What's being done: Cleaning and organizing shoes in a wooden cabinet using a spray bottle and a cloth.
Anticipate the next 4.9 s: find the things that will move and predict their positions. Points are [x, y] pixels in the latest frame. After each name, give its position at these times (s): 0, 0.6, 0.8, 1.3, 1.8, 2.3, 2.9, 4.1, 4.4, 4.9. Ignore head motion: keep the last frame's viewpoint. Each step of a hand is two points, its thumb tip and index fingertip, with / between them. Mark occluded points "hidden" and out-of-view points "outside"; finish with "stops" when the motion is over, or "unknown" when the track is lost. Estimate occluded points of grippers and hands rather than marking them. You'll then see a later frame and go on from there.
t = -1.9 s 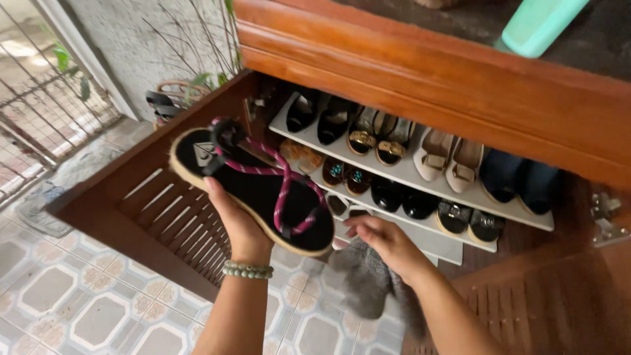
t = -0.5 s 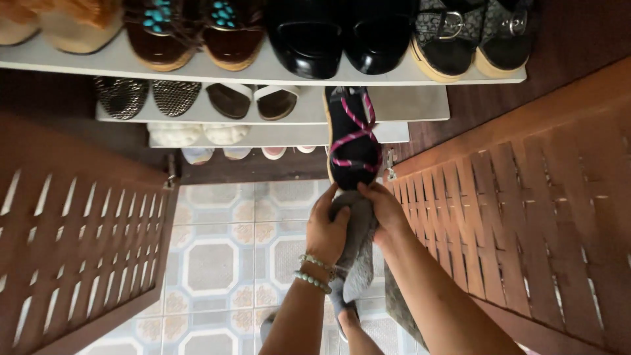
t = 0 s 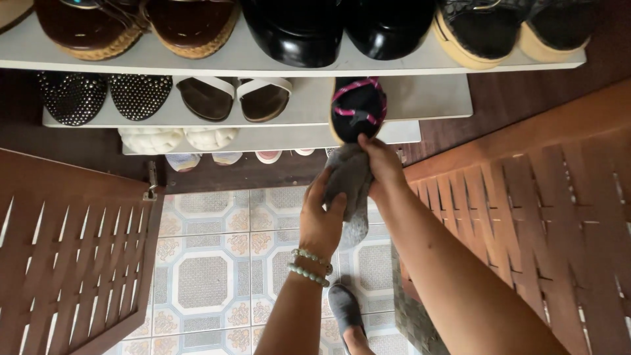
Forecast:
black sandal with pink rope straps: [357, 106] [395, 107] stops
gray cleaning cloth: [348, 187] [346, 189] [359, 243] outside outside [457, 343] outside hidden hidden hidden
left hand: [341, 196]/[327, 169] [337, 212]/[325, 187] [340, 232]/[329, 205] [409, 335]/[411, 304] outside/[451, 333] outside/[453, 333] [417, 348]/[416, 342] unknown
right hand: [361, 135]/[354, 137] [368, 135]/[354, 142] [404, 199]/[376, 202] [434, 319]/[434, 316] [493, 333]/[473, 333] [471, 295]/[470, 292] [478, 349]/outside unknown

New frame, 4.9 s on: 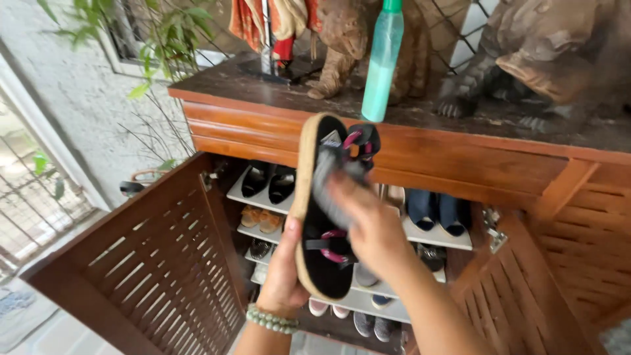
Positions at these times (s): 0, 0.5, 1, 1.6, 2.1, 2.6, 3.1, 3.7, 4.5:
black sandal with pink rope straps: [327, 207] [316, 196] [310, 205] [313, 202] [278, 197] [253, 185] [262, 197] [272, 201] [264, 199]
gray cleaning cloth: [337, 182] [363, 147] [336, 159] [338, 111] [365, 184] [340, 240] [284, 124] [343, 210] [329, 197]
left hand: [293, 220]/[313, 202] [271, 205]/[311, 196] [275, 215]/[306, 205] [283, 215]/[304, 190] [251, 212]/[278, 199] [222, 203]/[253, 191] [234, 208]/[267, 196] [236, 214]/[265, 205] [228, 214]/[262, 200]
right hand: [359, 217]/[335, 172] [379, 178]/[378, 136] [346, 181]/[327, 147] [362, 160]/[329, 110] [406, 149]/[396, 124] [350, 205]/[322, 193] [304, 168]/[254, 152] [346, 150]/[336, 138] [329, 147]/[338, 116]

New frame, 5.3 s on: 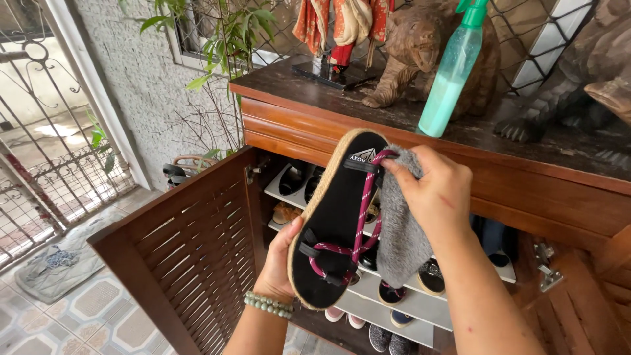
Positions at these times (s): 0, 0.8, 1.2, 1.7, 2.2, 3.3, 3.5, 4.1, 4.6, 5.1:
black sandal with pink rope straps: [337, 219] [336, 222] [341, 232] [329, 221] [328, 219] [335, 222] [327, 224] [321, 233] [323, 219] [317, 213]
gray cleaning cloth: [401, 222] [385, 222] [397, 233] [381, 215] [383, 227] [379, 214] [386, 232] [374, 168] [359, 148] [361, 195]
left hand: [298, 217]/[333, 214] [310, 224]/[329, 184] [307, 233]/[331, 193] [300, 226]/[319, 185] [301, 232]/[316, 186] [317, 243]/[319, 193] [295, 234]/[306, 194] [285, 230]/[313, 194] [289, 222]/[315, 184] [281, 218]/[300, 179]
right hand: [386, 160]/[405, 154] [386, 164]/[392, 150] [439, 149]/[418, 169] [385, 165]/[389, 144] [390, 171]/[405, 172] [373, 186]/[372, 176] [384, 203]/[376, 184] [378, 203]/[355, 204] [380, 182]/[363, 171] [364, 228]/[344, 209]

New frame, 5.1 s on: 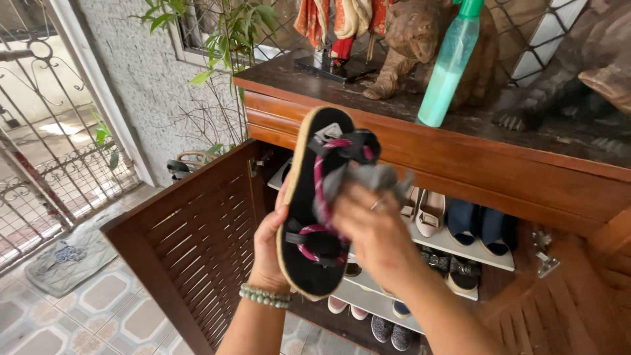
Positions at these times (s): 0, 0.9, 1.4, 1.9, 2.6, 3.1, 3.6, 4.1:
gray cleaning cloth: [360, 183] [336, 181] [319, 211] [324, 222] [324, 228] [340, 231] [349, 276] [332, 273]
left hand: [281, 207]/[300, 169] [291, 203]/[302, 171] [276, 199]/[304, 176] [280, 191]/[312, 180] [278, 189]/[309, 171] [265, 192]/[299, 184] [274, 194]/[308, 187] [269, 194]/[302, 185]
right hand: [363, 216]/[343, 198] [354, 209]/[341, 186] [349, 231]/[320, 223] [349, 241]/[313, 238] [350, 218]/[317, 213] [360, 228]/[350, 207] [329, 230]/[337, 210] [322, 237]/[331, 218]

